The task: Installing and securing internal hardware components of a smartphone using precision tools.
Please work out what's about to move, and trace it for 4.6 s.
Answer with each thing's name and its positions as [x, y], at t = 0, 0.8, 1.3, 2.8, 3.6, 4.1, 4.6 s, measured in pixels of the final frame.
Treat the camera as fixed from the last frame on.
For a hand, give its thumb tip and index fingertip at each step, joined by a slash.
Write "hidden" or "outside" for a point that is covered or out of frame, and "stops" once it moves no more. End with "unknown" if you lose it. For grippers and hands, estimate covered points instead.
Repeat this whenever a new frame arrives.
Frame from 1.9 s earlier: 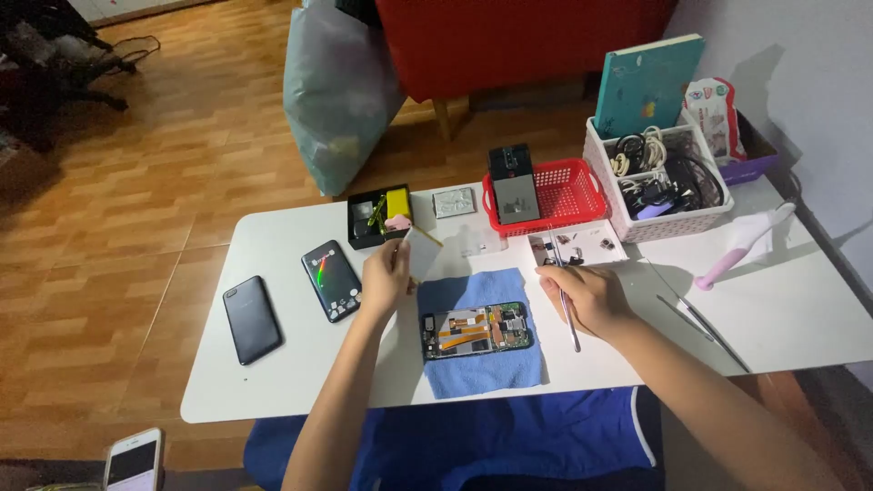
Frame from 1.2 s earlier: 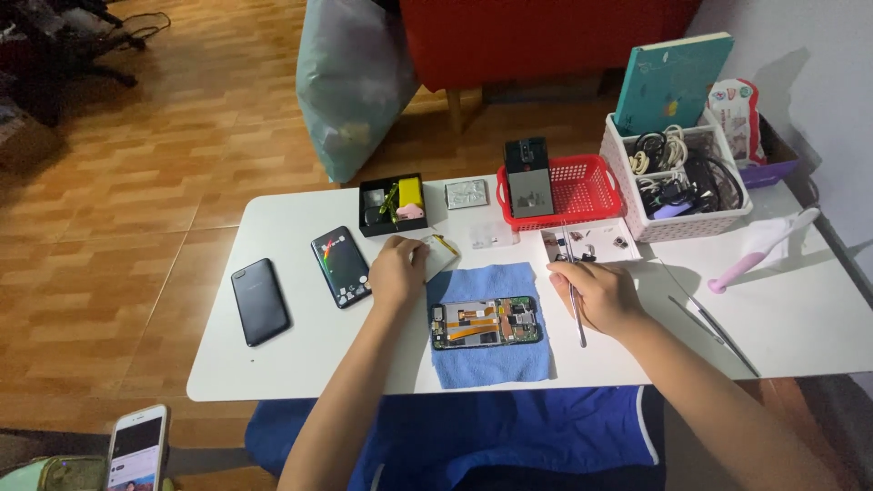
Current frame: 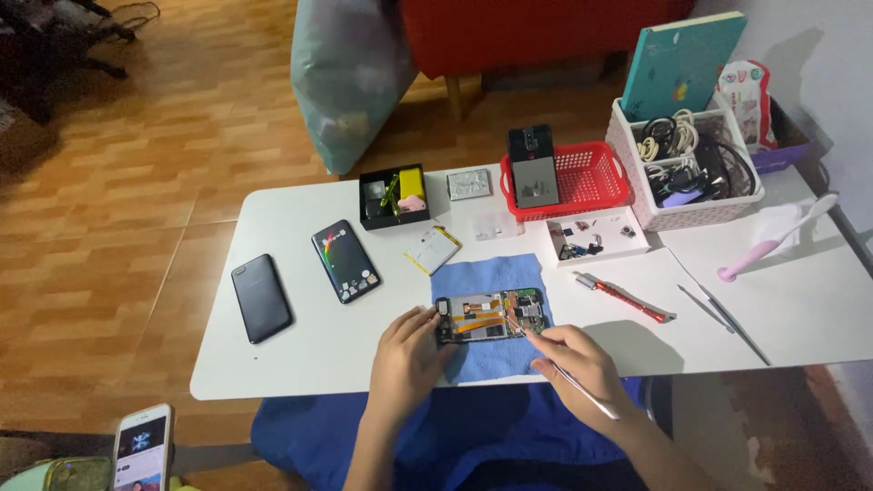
long metal tweezers: [562, 371] [499, 385] [498, 383] [509, 362] [545, 371] [546, 378] [508, 379]
left hand: [453, 349]/[437, 315] [441, 346]/[433, 321] [436, 370]/[431, 367] [447, 358]/[440, 334] [446, 356]/[442, 334] [443, 357]/[441, 342] [438, 357]/[441, 344]
right hand: [535, 364]/[528, 334] [474, 374]/[469, 352] [474, 371]/[467, 351] [482, 347]/[477, 328] [519, 356]/[515, 335] [518, 364]/[515, 347] [480, 363]/[475, 347]

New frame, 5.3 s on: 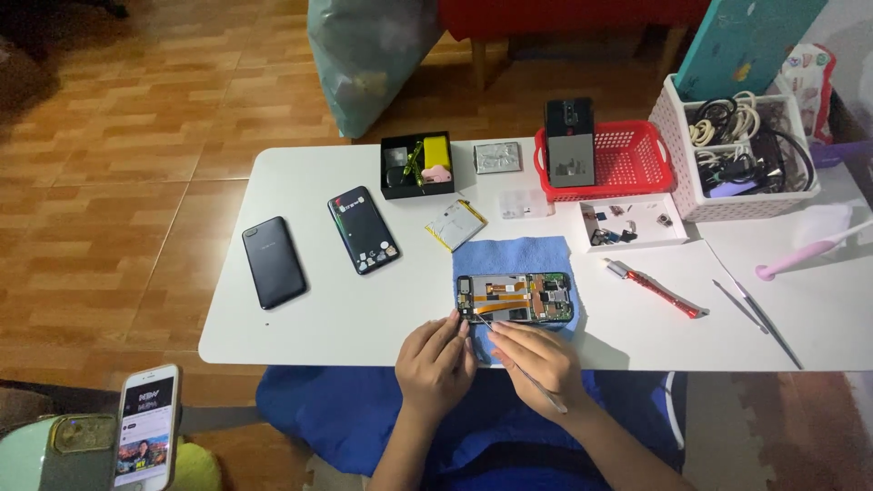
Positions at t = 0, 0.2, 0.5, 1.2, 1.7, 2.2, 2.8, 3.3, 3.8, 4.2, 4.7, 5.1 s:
long metal tweezers: [521, 366] [534, 367] [564, 370] [631, 362] [644, 353] [627, 354] [620, 333] [615, 328] [587, 337] stops
left hand: [467, 336]/[467, 329] [466, 337]/[467, 328] [464, 337]/[466, 329] [481, 345]/[481, 327] [482, 347]/[484, 317] [482, 346]/[483, 318] [481, 329]/[477, 297] [519, 315]/[507, 277] [540, 304]/[521, 267] stops
right hand: [494, 345]/[489, 334] [509, 350]/[505, 337] [533, 344]/[532, 333] [603, 333]/[598, 326] [618, 338]/[625, 324] [610, 345]/[616, 315] [613, 336]/[605, 312] [590, 319]/[582, 307] [561, 332]/[553, 302] stops

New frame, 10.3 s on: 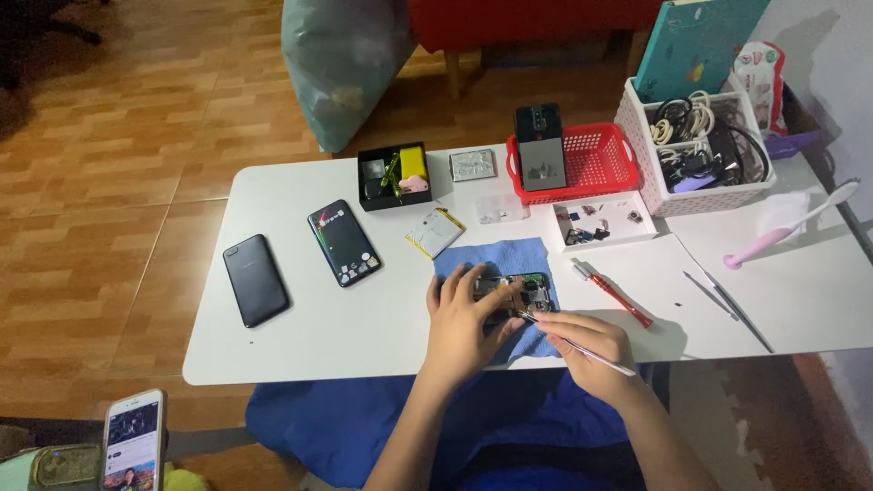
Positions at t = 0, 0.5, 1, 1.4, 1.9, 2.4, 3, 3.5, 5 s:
long metal tweezers: [578, 346] [579, 349] [582, 350] [583, 343] [561, 350] [609, 348] [608, 361] [606, 369] [684, 272]
left hand: [520, 322]/[516, 286] [519, 320]/[520, 291] [519, 317]/[519, 289] [519, 317]/[519, 289] [518, 318]/[517, 288] [506, 317]/[514, 303] [501, 313]/[507, 291] [500, 316]/[506, 282] [446, 339]/[429, 306]
right hand: [543, 330]/[531, 325] [545, 334]/[534, 329] [550, 338]/[540, 326] [550, 337]/[541, 324] [551, 335]/[536, 332] [576, 333]/[573, 319] [568, 352]/[562, 341] [566, 347]/[560, 343] [686, 300]/[656, 267]

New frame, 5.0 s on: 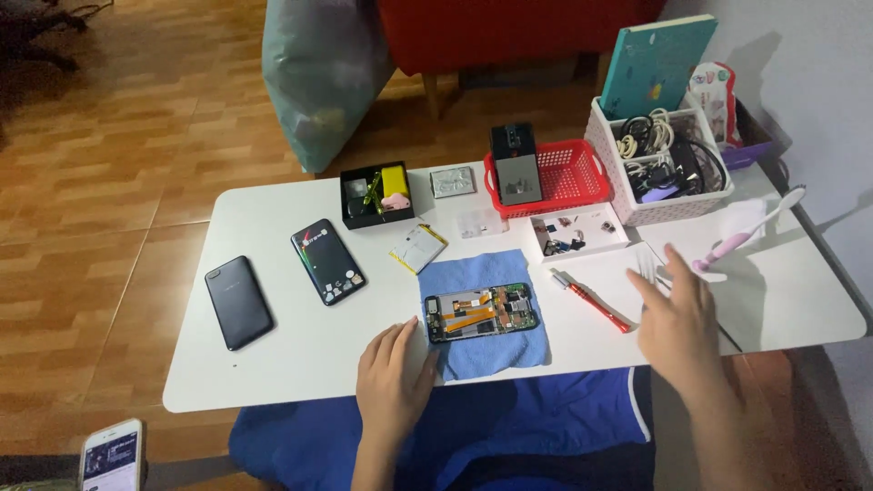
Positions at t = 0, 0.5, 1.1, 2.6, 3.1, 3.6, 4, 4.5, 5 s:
long metal tweezers: [651, 277] [645, 306] stops
red precision screwdriver: [595, 303] [588, 312] [556, 340] [461, 299] [425, 305] stops
small grey magnetizer block: [562, 278] [557, 293] hidden [370, 322] stops
left hand: [433, 353]/[414, 321] [468, 373]/[456, 337] [373, 340]/[366, 332] [370, 332]/[357, 313] [440, 316]/[442, 287] [445, 310]/[436, 305] [444, 315]/[439, 308] [450, 321]/[452, 302] [438, 322]/[449, 313]
right hand: [660, 305]/[630, 274] [604, 332]/[605, 327] [552, 344]/[552, 338] [454, 302]/[465, 303] [423, 302]/[430, 292] [428, 303]/[441, 302] stops

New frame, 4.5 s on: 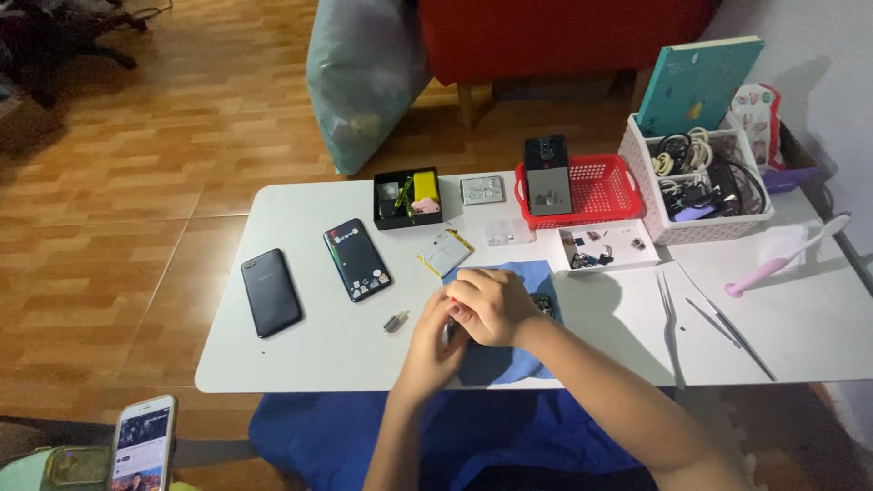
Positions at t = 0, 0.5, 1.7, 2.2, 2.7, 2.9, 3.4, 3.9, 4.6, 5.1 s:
red precision screwdriver: [452, 307] [452, 302] [458, 300] [491, 265] [533, 222] [529, 221] [535, 223] [544, 227] [632, 317] [613, 302]
left hand: [470, 323]/[474, 304] [458, 323]/[470, 315] [468, 320]/[457, 305] [467, 287]/[465, 277] [497, 251]/[501, 242] [504, 247]/[509, 238] [509, 249]/[512, 243] [500, 252]/[506, 240] [461, 322]/[457, 306] [510, 350]/[509, 344]
right hand: [447, 304]/[461, 306] [445, 302]/[462, 306] [452, 300]/[466, 301] [486, 253]/[495, 265] [539, 198]/[542, 205] [529, 200]/[536, 205] [541, 196]/[547, 205] [560, 197]/[560, 204] [641, 326]/[642, 316] [579, 349]/[599, 314]

